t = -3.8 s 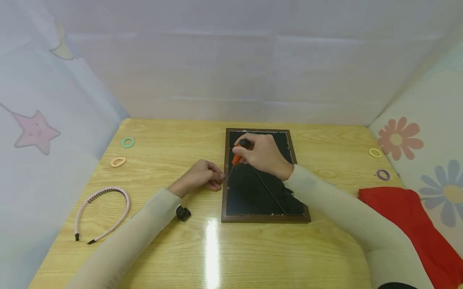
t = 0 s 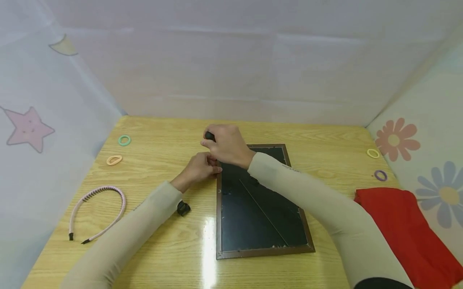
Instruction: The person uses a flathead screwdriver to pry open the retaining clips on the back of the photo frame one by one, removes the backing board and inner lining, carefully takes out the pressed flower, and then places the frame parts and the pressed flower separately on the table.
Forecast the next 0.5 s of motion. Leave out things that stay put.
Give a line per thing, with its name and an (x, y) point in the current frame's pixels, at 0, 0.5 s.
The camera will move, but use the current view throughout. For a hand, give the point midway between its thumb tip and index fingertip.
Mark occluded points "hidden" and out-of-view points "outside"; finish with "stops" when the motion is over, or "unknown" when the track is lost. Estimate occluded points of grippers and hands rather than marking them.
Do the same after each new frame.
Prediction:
right hand: (196, 141) (207, 136)

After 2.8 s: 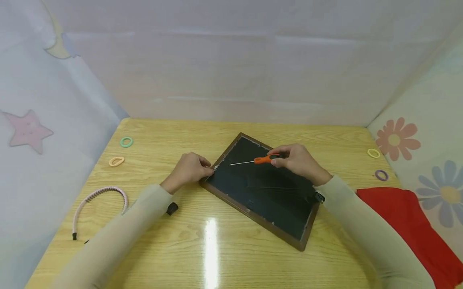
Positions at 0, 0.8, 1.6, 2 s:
brown wooden photo frame: (266, 187) (266, 173) stops
black backing board with stand: (266, 187) (265, 173) stops
orange and black screwdriver: (260, 161) (250, 173) (248, 174) (243, 167)
right hand: (264, 159) (253, 170) (251, 173) (244, 161)

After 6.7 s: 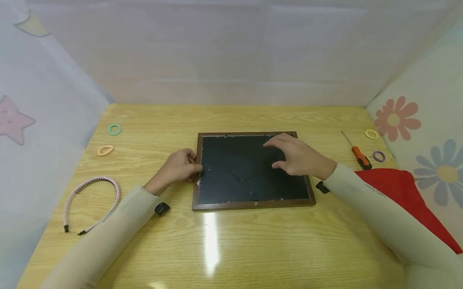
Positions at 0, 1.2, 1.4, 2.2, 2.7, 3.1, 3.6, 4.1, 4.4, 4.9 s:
brown wooden photo frame: (251, 169) (247, 177) (246, 179) (246, 163) (248, 175) (248, 181) stops
black backing board with stand: (251, 169) (247, 177) (246, 179) (246, 163) (248, 175) (248, 181) stops
left hand: (194, 164) (210, 141) (211, 145) (197, 170) (203, 192) (201, 196) (202, 172) stops
right hand: (264, 156) (248, 169) (253, 172) (280, 182) (284, 186) (285, 181) (253, 177) (248, 182) stops

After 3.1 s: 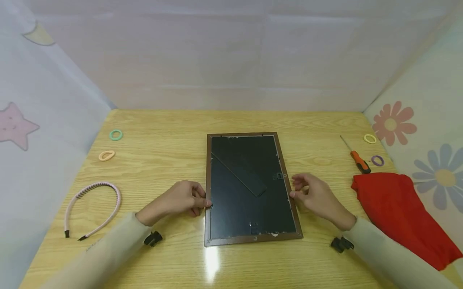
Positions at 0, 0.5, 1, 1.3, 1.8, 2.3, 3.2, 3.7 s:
brown wooden photo frame: (249, 185) (249, 185) (248, 186) (248, 186) (249, 187) (249, 187) (241, 191) (235, 195)
black backing board with stand: (249, 185) (249, 185) (248, 186) (248, 186) (249, 187) (255, 187) (282, 166) (313, 142)
left hand: (202, 200) (203, 176) (204, 177) (204, 175) (204, 174) (204, 170) (196, 170) (190, 173)
right hand: (285, 185) (253, 181) (248, 186) (248, 184) (249, 183) (255, 183) (288, 163) (318, 141)

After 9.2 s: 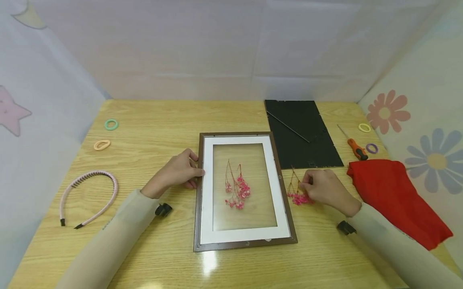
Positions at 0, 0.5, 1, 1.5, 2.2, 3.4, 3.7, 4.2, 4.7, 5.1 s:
small pink pressed flower sprig: (241, 181) (241, 181) (241, 181) (241, 181) (244, 179) (269, 160) (291, 154) (316, 162) (315, 182) (315, 185)
right hand: (297, 188) (296, 188) (285, 173) (245, 176) (242, 178) (262, 160) (285, 154) (310, 164) (310, 182) (308, 184)

